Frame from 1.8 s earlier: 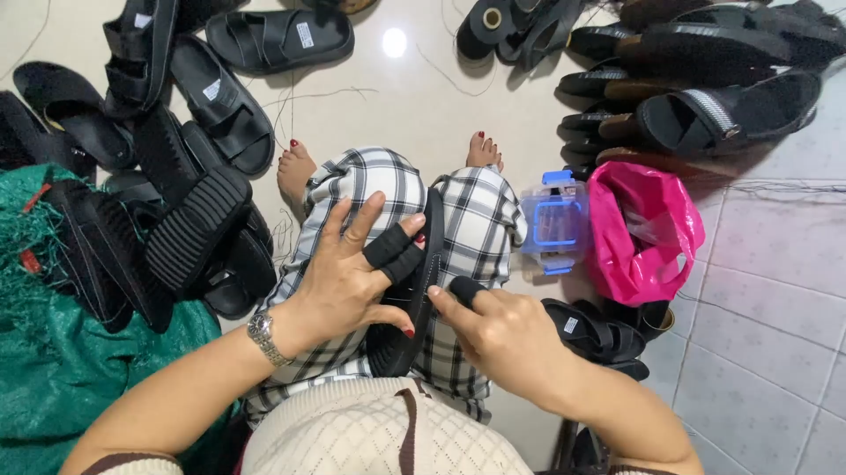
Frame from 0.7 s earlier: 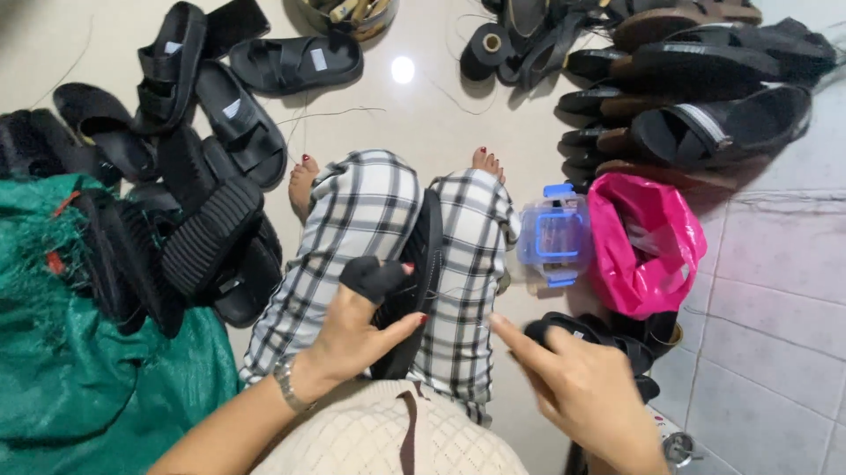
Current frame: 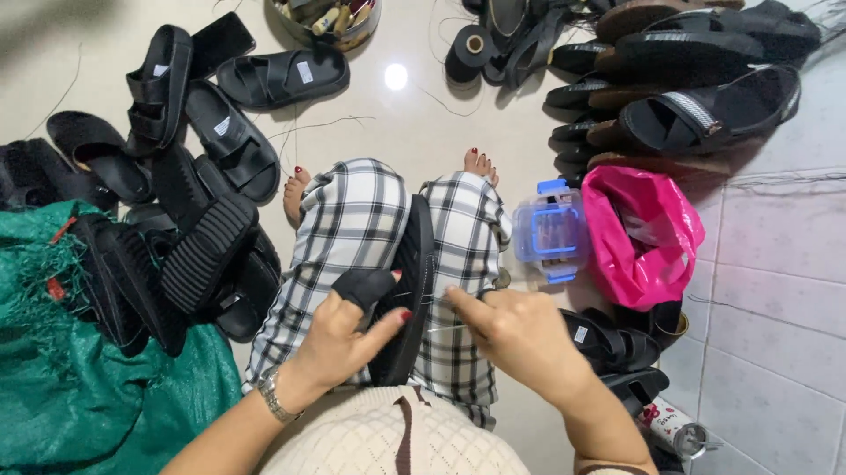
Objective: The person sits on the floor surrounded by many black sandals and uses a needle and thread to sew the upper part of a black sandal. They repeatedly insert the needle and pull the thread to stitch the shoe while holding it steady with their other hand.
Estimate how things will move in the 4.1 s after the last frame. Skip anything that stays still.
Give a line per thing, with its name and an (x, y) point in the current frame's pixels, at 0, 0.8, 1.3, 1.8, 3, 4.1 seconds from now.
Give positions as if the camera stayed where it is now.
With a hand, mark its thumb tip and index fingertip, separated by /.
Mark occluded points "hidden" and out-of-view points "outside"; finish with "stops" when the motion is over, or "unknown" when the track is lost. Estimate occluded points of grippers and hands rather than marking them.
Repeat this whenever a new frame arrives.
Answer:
black sandal with partly stitched sole: (410, 290) (411, 283) (411, 283) (429, 254) (416, 266) (413, 270)
sewing awl with needle tip: (473, 321) (490, 318) (499, 276) (440, 275) (475, 291) (449, 292)
black sewing thread: (443, 314) (402, 304) (449, 279) (420, 256) (400, 292) (402, 284)
left hand: (400, 317)/(394, 277) (381, 363)/(395, 357) (391, 336)/(362, 360) (424, 323)/(406, 261) (411, 312)/(420, 231) (372, 324)/(390, 307)
right hand: (473, 313)/(454, 287) (454, 317)/(454, 330) (472, 267)/(476, 273) (426, 264)/(453, 200) (477, 308)/(442, 277) (445, 295)/(447, 285)

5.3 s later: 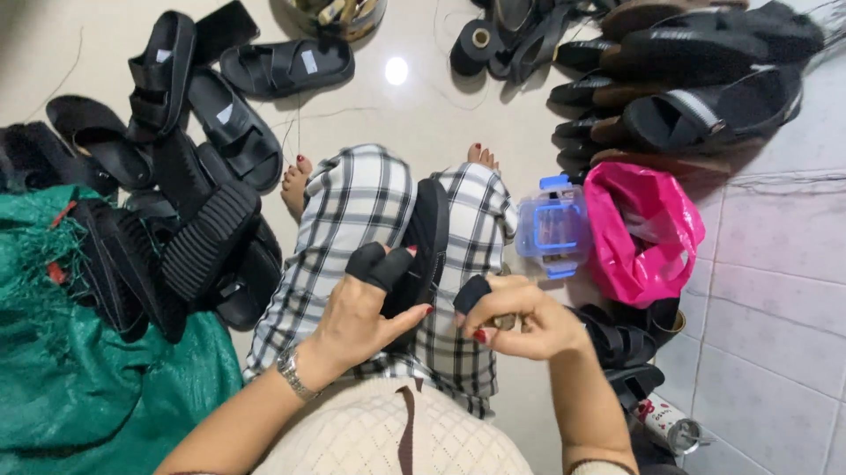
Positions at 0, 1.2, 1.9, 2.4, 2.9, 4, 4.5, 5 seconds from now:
sewing awl with needle tip: (500, 321) (509, 290) (481, 293) (482, 286) (476, 293) (450, 291) (524, 326) (510, 316)
black sewing thread: (447, 306) (449, 290) (398, 283) (402, 287) (402, 287) (411, 283) (461, 293) (454, 309)
left hand: (425, 306)/(413, 249) (400, 292)/(364, 297) (271, 226)/(243, 189) (413, 313)/(423, 227) (417, 314)/(420, 238) (394, 299)/(398, 279) (420, 306)/(400, 254) (434, 305)/(423, 241)
right hand: (477, 336)/(468, 338) (482, 304)/(482, 302) (477, 306)/(454, 272) (478, 302)/(448, 274) (485, 316)/(446, 274) (453, 297)/(451, 280) (530, 349)/(509, 296) (485, 332)/(479, 333)

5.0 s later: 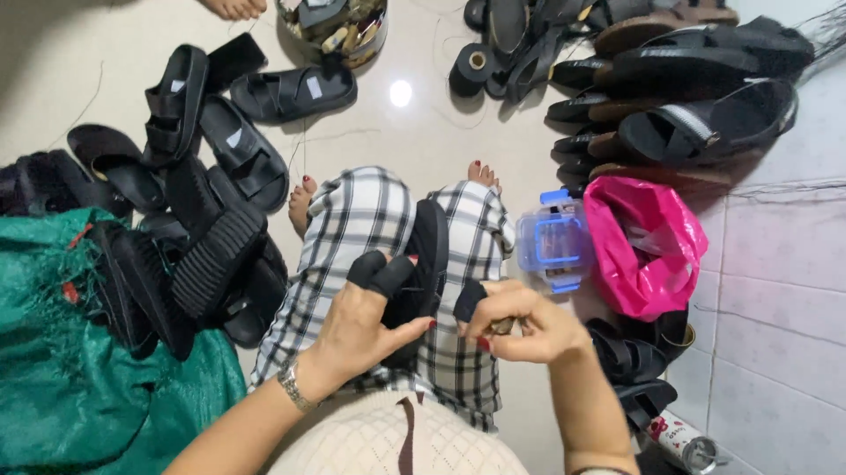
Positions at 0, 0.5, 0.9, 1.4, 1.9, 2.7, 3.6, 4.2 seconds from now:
sewing awl with needle tip: (500, 326) (610, 313) (481, 314) (499, 291) (498, 299) (475, 290) (447, 289) (492, 318)
black sewing thread: (447, 321) (398, 278) (428, 308) (444, 286) (398, 288) (399, 295) (406, 288) (437, 294)
left hand: (429, 318)/(415, 256) (273, 275)/(263, 290) (391, 323)/(364, 330) (403, 312)/(370, 335) (261, 243)/(228, 237) (416, 322)/(417, 243) (380, 321)/(387, 316) (417, 317)/(393, 299)
right hand: (476, 342)/(470, 343) (584, 273)/(583, 262) (453, 310)/(452, 294) (470, 284)/(470, 284) (493, 314)/(472, 278) (482, 307)/(440, 279) (452, 294)/(452, 290) (505, 338)/(461, 292)

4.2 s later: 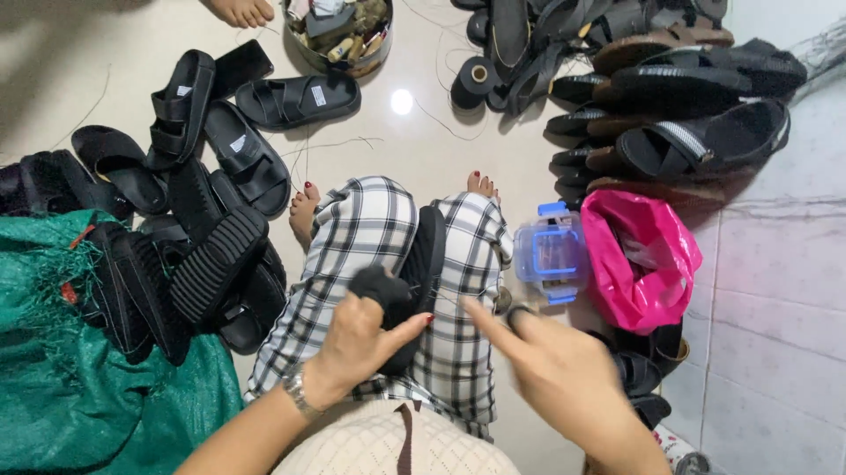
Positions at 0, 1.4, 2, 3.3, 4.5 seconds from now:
sewing awl with needle tip: (502, 325) (492, 303) (514, 317) (548, 307) (477, 305)
black sewing thread: (447, 298) (442, 304) (416, 298) (457, 292) (407, 301)
left hand: (426, 321)/(403, 301) (377, 286)/(375, 276) (393, 342)/(380, 340) (351, 354)/(359, 331) (424, 327)/(429, 251)
right hand: (514, 345)/(473, 298) (492, 285)/(482, 281) (481, 318)/(479, 314) (512, 308)/(522, 259) (486, 332)/(453, 288)

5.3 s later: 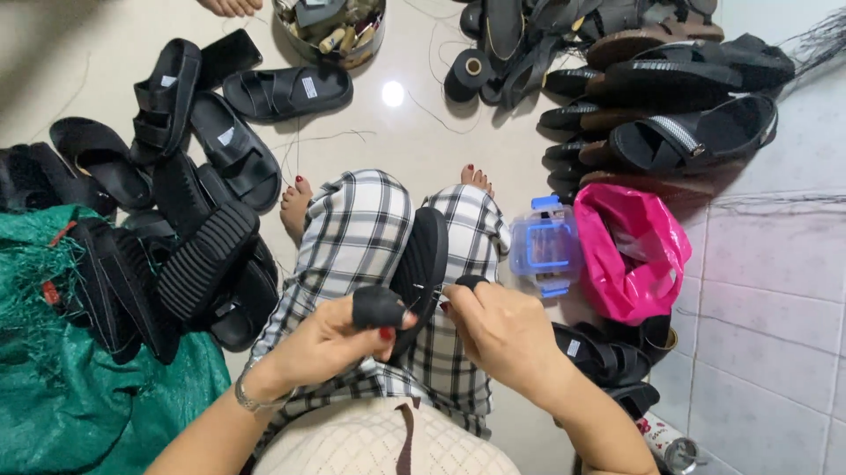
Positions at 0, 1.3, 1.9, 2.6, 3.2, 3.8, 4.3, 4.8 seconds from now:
sewing awl with needle tip: (447, 296) (484, 329) (556, 313) (503, 288) (487, 298) (474, 294) (460, 294) (450, 290)
black sewing thread: (412, 293) (443, 323) (408, 282) (451, 286) (405, 290) (401, 295) (405, 293) (410, 291)
left hand: (387, 333)/(411, 310) (420, 324)/(408, 268) (309, 257)/(293, 262) (407, 327)/(366, 337) (311, 244)/(290, 198) (421, 320)/(420, 243) (416, 327)/(422, 245) (384, 336)/(388, 323)
right hand: (454, 305)/(451, 287) (472, 341)/(471, 339) (518, 303)/(525, 274) (472, 272)/(468, 282) (487, 316)/(455, 282) (491, 311)/(450, 279) (458, 302)/(433, 291) (458, 296)/(452, 285)

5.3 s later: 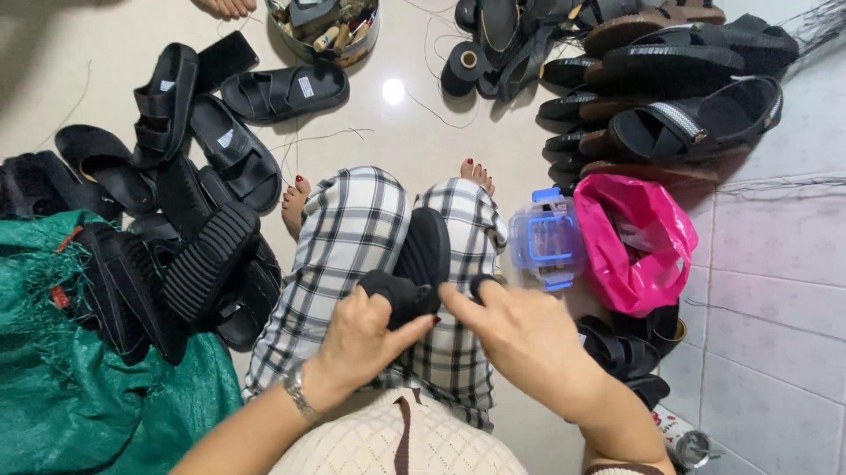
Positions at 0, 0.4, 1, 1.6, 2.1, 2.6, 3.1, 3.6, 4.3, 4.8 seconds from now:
sewing awl with needle tip: (469, 301) (509, 307) (539, 302) (721, 276) (518, 306) (496, 268) (487, 301) (479, 296) (458, 286) (457, 293)
black sewing thread: (428, 288) (448, 290) (468, 300) (414, 286) (426, 300) (450, 276) (405, 286) (402, 274) (409, 293) (421, 291)
left hand: (437, 320)/(401, 304) (415, 324)/(400, 257) (436, 312)/(426, 255) (244, 234)/(224, 257) (400, 359)/(427, 336) (397, 332)/(370, 356) (296, 243)/(257, 234) (417, 315)/(421, 231) (400, 318)/(393, 305) (420, 316)/(418, 298)
right hand: (480, 309)/(444, 286) (472, 316)/(471, 296) (499, 323)/(500, 332) (686, 251)/(700, 221) (496, 320)/(487, 322) (470, 247)/(472, 256) (485, 312)/(452, 287) (484, 305)/(442, 280) (456, 296)/(455, 283) (464, 298)/(454, 283)

